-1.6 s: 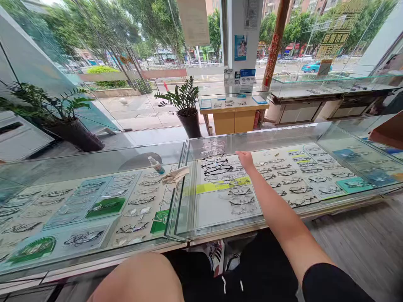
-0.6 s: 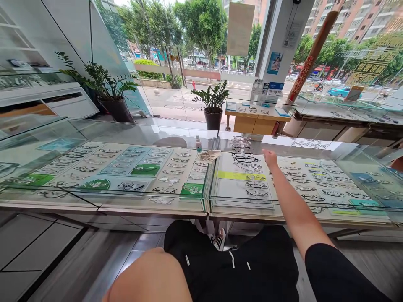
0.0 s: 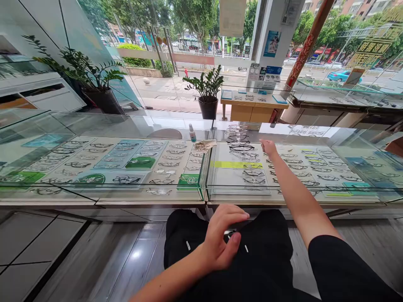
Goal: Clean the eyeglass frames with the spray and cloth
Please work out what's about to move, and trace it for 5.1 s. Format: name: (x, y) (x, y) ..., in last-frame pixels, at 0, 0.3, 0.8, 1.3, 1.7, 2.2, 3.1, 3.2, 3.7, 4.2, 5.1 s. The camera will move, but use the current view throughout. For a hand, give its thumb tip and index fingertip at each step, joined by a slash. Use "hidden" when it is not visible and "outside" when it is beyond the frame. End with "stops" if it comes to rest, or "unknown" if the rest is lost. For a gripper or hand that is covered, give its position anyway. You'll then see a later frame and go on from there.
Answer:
white display drawer with wooden front: (241, 192) (241, 192) (243, 195) (246, 202) (250, 208) stops
left hand: (242, 230)/(243, 221) (228, 209)/(225, 210) (227, 204)/(224, 208) (212, 218)/(209, 216) (193, 191)/(192, 190) (225, 177)/(224, 173) (224, 176)/(224, 175) (235, 191)/(238, 191) (254, 223)/(256, 227) (197, 175)/(197, 176) (198, 175)/(196, 173)
right hand: (258, 138)/(266, 147) (262, 145)/(273, 153) (266, 172)/(274, 179) (257, 192)/(259, 176) (257, 197)/(257, 175) (257, 207)/(256, 178) (257, 188)/(255, 173) (257, 188)/(255, 174) (256, 187)/(254, 175) (256, 187)/(253, 174) (249, 141)/(250, 142)

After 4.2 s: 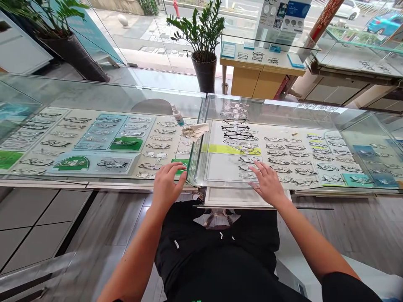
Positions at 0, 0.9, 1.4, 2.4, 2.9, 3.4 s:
pinkish thin eyeglass frames: (236, 104) (236, 104) (235, 108) (241, 167) (233, 184) (240, 185)
right hand: (250, 182)/(248, 168) (248, 131)/(250, 131) (236, 111)/(237, 112) (243, 161)/(245, 160) (241, 186)/(240, 187) (248, 187)/(248, 187)

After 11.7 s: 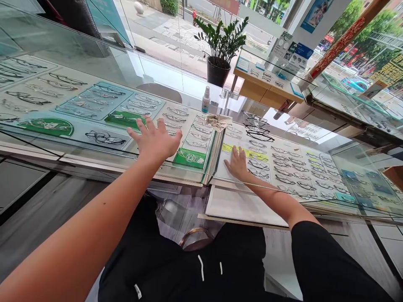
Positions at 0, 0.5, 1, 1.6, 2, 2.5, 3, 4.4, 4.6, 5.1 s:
thin silver eyeglass frames: (237, 152) (235, 149) (234, 147) (235, 144) (235, 144) hidden hidden hidden hidden hidden
black eyeglass frames: (260, 136) (260, 136) (260, 136) (260, 136) (260, 136) (256, 148) (236, 202) (235, 144) stops
right hand: (225, 159)/(233, 148) (226, 154)/(230, 148) (226, 155)/(229, 150) (234, 171)/(234, 174) (259, 141)/(258, 138) (258, 158)/(253, 151) (236, 215)/(236, 203) (228, 147)/(230, 143) (227, 147)/(229, 144) (231, 191)/(225, 192)

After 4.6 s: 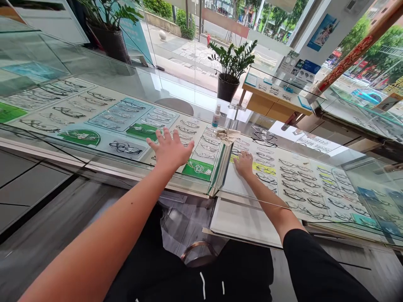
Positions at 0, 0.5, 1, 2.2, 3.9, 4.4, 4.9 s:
black eyeglass frames: (264, 138) (264, 138) (266, 140) (257, 213) (239, 170) stops
right hand: (235, 157)/(237, 154) (238, 204)/(232, 205) (268, 145)/(267, 142) (266, 214)/(268, 214) (240, 174)/(237, 171) stops

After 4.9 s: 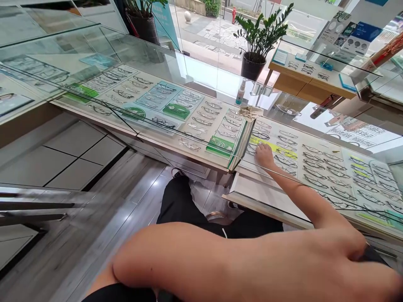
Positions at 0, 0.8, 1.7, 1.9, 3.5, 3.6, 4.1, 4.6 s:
light translucent eyeglass frames: (287, 110) (287, 110) (287, 110) (287, 110) (283, 108) (284, 107) (258, 177) (252, 168)
right hand: (257, 152)/(255, 151) (256, 155)/(254, 154) (254, 156)/(255, 150) (254, 157)/(256, 149) (288, 108)/(285, 112) (288, 108)/(285, 112) (270, 179)/(270, 183) (255, 170)/(254, 172)

